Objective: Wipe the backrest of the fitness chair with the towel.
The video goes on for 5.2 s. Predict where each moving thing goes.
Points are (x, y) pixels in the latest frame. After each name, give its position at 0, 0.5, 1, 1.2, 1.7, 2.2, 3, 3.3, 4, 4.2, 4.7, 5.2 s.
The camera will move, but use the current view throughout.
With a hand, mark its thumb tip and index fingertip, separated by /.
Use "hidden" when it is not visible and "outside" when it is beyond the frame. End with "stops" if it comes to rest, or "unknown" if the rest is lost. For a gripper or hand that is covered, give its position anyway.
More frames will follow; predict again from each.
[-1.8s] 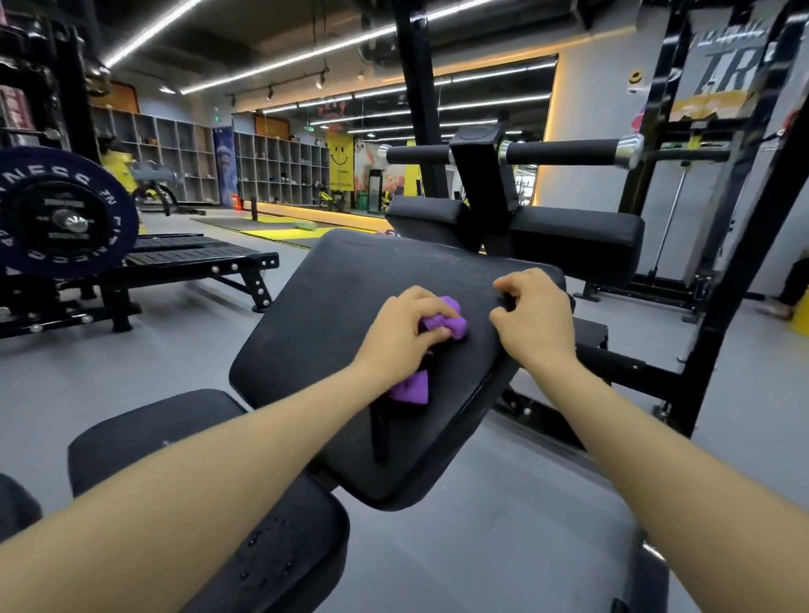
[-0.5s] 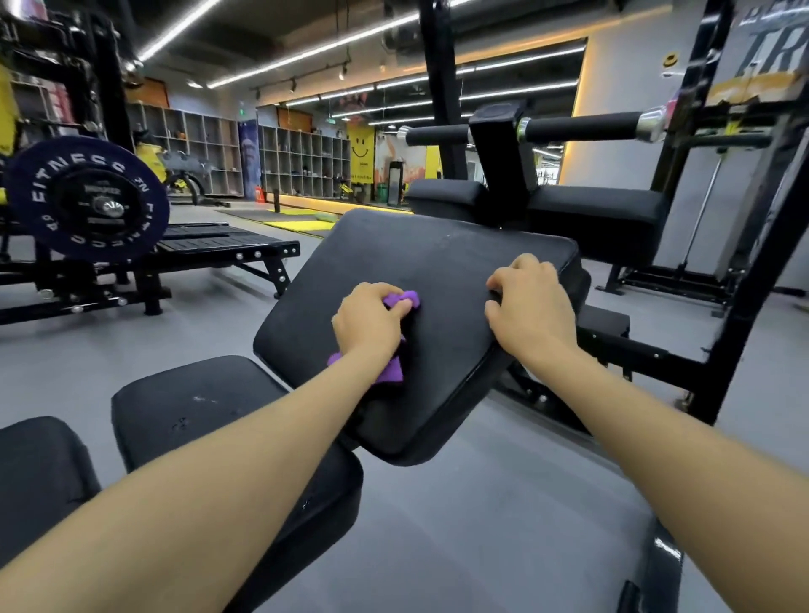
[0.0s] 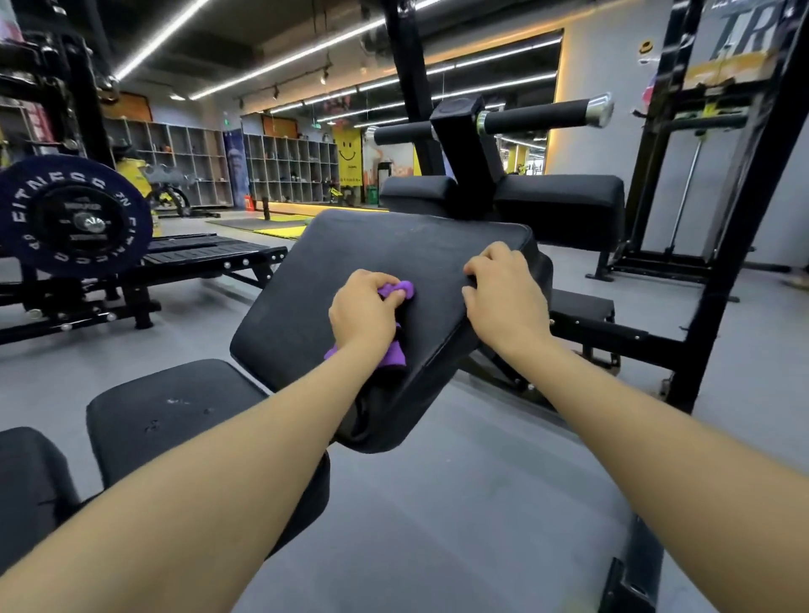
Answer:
purple towel: (388, 329) (396, 329) (332, 350) (348, 367) (311, 355) (309, 364) (317, 383) (323, 414) (380, 385) (408, 302) (353, 361) (391, 303)
left hand: (400, 284)/(400, 280) (408, 286)/(408, 279) (350, 319)/(347, 310) (367, 328)/(367, 324) (311, 316)/(312, 314) (316, 325)/(315, 325) (319, 348)/(318, 347) (336, 365)/(332, 375) (294, 293)/(357, 326) (330, 337)/(342, 331) (253, 402)/(249, 387) (254, 400)/(248, 393)
right hand: (472, 278)/(474, 274) (475, 285)/(468, 279) (462, 299)/(445, 291) (435, 303)/(416, 288) (415, 306)/(400, 301) (399, 310)/(384, 307) (402, 306)/(388, 304) (394, 337)/(383, 335) (350, 353)/(357, 323) (396, 278)/(400, 251) (352, 368)/(323, 345) (390, 314)/(373, 278)

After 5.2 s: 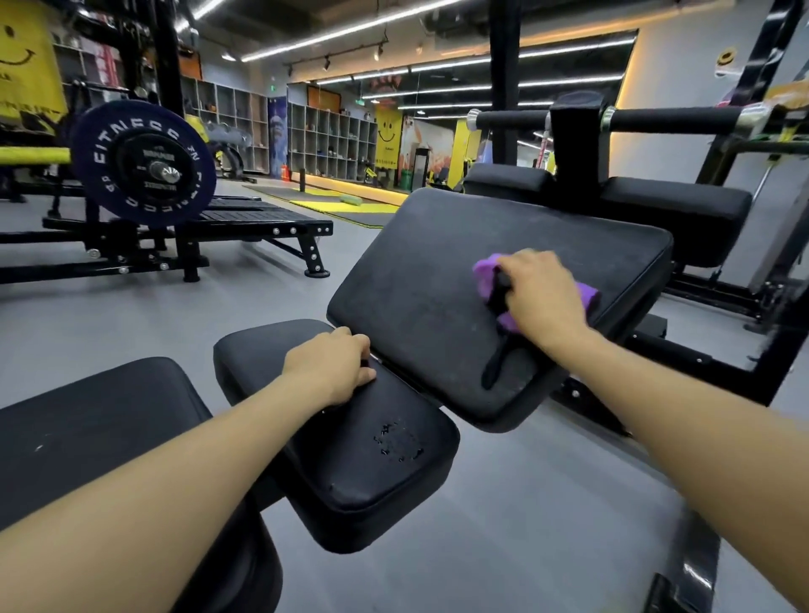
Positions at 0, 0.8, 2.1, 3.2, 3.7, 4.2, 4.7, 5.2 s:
purple towel: (514, 291) (409, 335) (355, 325) (439, 379) (607, 332) (561, 347) (658, 272) (659, 262)
left hand: (374, 365)/(364, 358) (378, 364)/(365, 357) (334, 352)/(321, 342) (328, 348)/(331, 343) (498, 339)/(504, 326) (527, 350)/(531, 333) (559, 366)/(553, 323) (560, 366)/(554, 321)
right hand: (513, 301)/(498, 264) (423, 343)/(384, 322) (364, 326)/(335, 318) (448, 383)/(408, 363) (648, 331)/(597, 279) (542, 357)/(554, 330) (642, 269)/(670, 249) (646, 258)/(672, 233)

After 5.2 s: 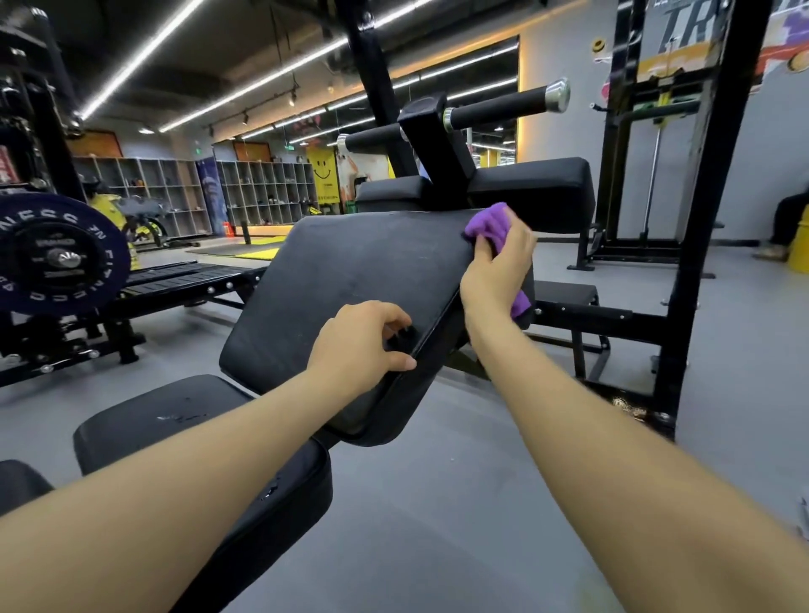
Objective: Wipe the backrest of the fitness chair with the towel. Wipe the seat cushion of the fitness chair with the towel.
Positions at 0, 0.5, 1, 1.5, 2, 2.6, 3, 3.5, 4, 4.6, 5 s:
purple towel: (496, 239) (506, 222) (484, 247) (448, 307) (421, 354) (369, 432) (374, 421) (262, 369) (223, 401) (202, 396) (169, 378)
left hand: (418, 361)/(409, 319) (418, 362)/(409, 318) (415, 363)/(409, 321) (409, 362)/(410, 329) (355, 421)/(355, 379) (332, 443)/(332, 413) (315, 448)/(304, 429) (199, 432)/(197, 414) (138, 432)/(121, 414) (141, 442)/(123, 416) (141, 444)/(122, 416)
right hand: (482, 238)/(499, 211) (502, 226)/(509, 206) (484, 264)/(477, 226) (448, 320)/(435, 281) (422, 378)/(404, 329) (373, 463)/(346, 414) (386, 442)/(350, 395) (230, 341)/(249, 322) (232, 423)/(224, 383) (224, 391)/(206, 390) (196, 364)/(174, 369)

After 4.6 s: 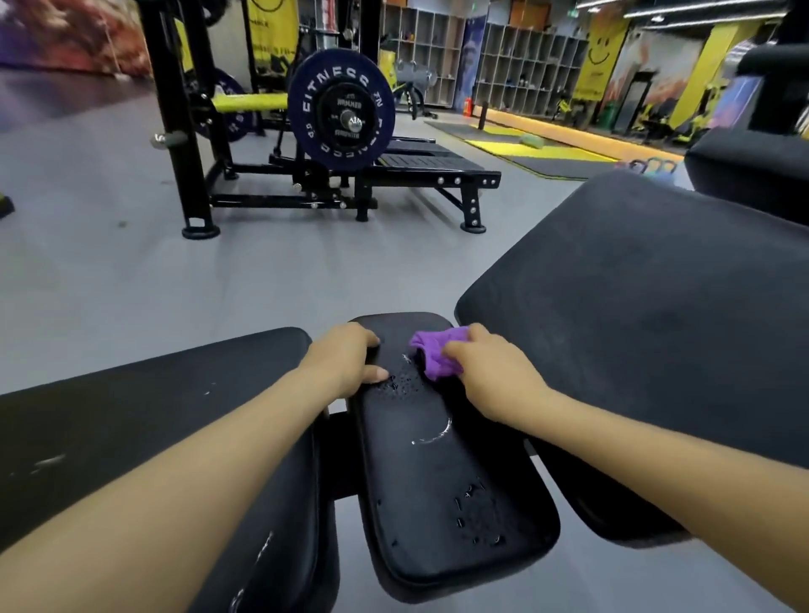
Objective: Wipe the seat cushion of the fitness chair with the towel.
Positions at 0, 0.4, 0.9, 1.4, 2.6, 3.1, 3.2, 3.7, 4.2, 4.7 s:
purple towel: (441, 351) (416, 310) (406, 313) (398, 318) (352, 354) (423, 314) (402, 317) (394, 324) (409, 329) (400, 340)
left hand: (385, 371)/(376, 332) (384, 371)/(375, 332) (386, 370)/(379, 331) (342, 375)/(338, 350) (329, 387)/(318, 353) stops
right hand: (462, 360)/(444, 345) (442, 310)/(421, 302) (429, 321)/(411, 312) (424, 334)/(397, 313) (374, 369)/(345, 351) (445, 330)/(437, 323) (422, 336)/(412, 327) (411, 348)/(398, 331) (423, 349)/(408, 333) (419, 362)/(399, 346)

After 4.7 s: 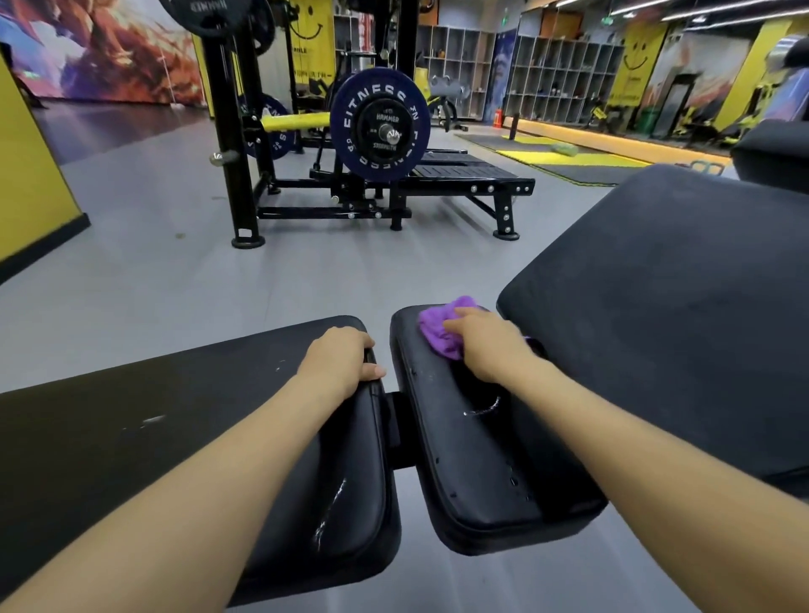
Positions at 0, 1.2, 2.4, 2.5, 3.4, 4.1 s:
purple towel: (446, 326) (420, 357) (488, 354) (483, 331) (502, 369) (514, 378)
left hand: (381, 366)/(370, 336) (382, 366)/(368, 337) (441, 403)/(435, 394) (442, 407)/(432, 397) (439, 403)/(438, 391) (438, 407)/(433, 396)
right hand: (464, 346)/(445, 332) (439, 368)/(420, 360) (496, 363)/(503, 363) (490, 341)/(495, 339) (525, 378)/(517, 367) (540, 390)/(534, 379)

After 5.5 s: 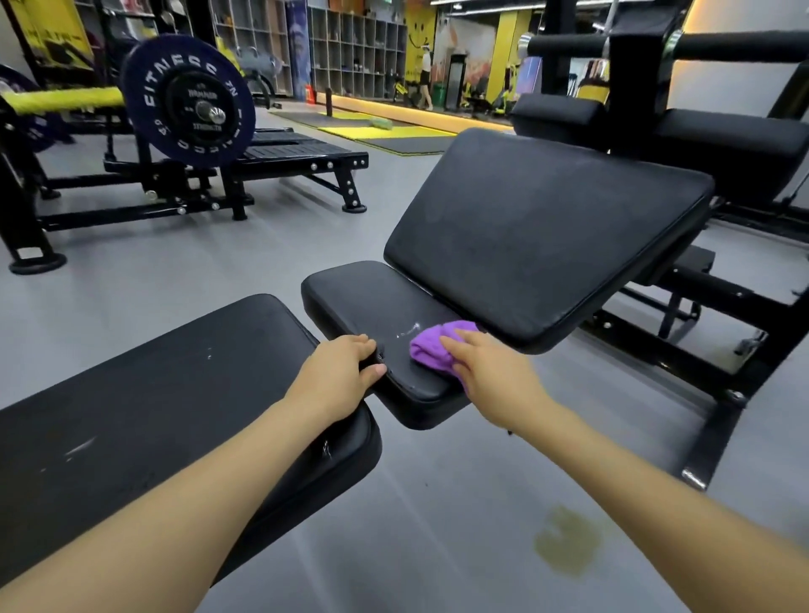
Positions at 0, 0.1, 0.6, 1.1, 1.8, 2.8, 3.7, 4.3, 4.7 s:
purple towel: (441, 346) (432, 339) (410, 346) (395, 348) (344, 310) (375, 372) (469, 355) (470, 375) (485, 379)
left hand: (383, 362)/(376, 343) (383, 363)/(376, 344) (384, 365)/(377, 341) (382, 363)/(382, 352) (341, 365)/(313, 351) (339, 365)/(310, 356) (404, 387)/(416, 369) (407, 383)/(413, 378) (406, 379)/(407, 380)
right hand: (456, 355)/(441, 333) (450, 342)/(437, 326) (421, 349)/(405, 329) (407, 346)/(391, 327) (351, 308)/(338, 293) (388, 378)/(365, 372) (498, 367)/(469, 350) (490, 394)/(473, 383) (489, 383)/(492, 379)

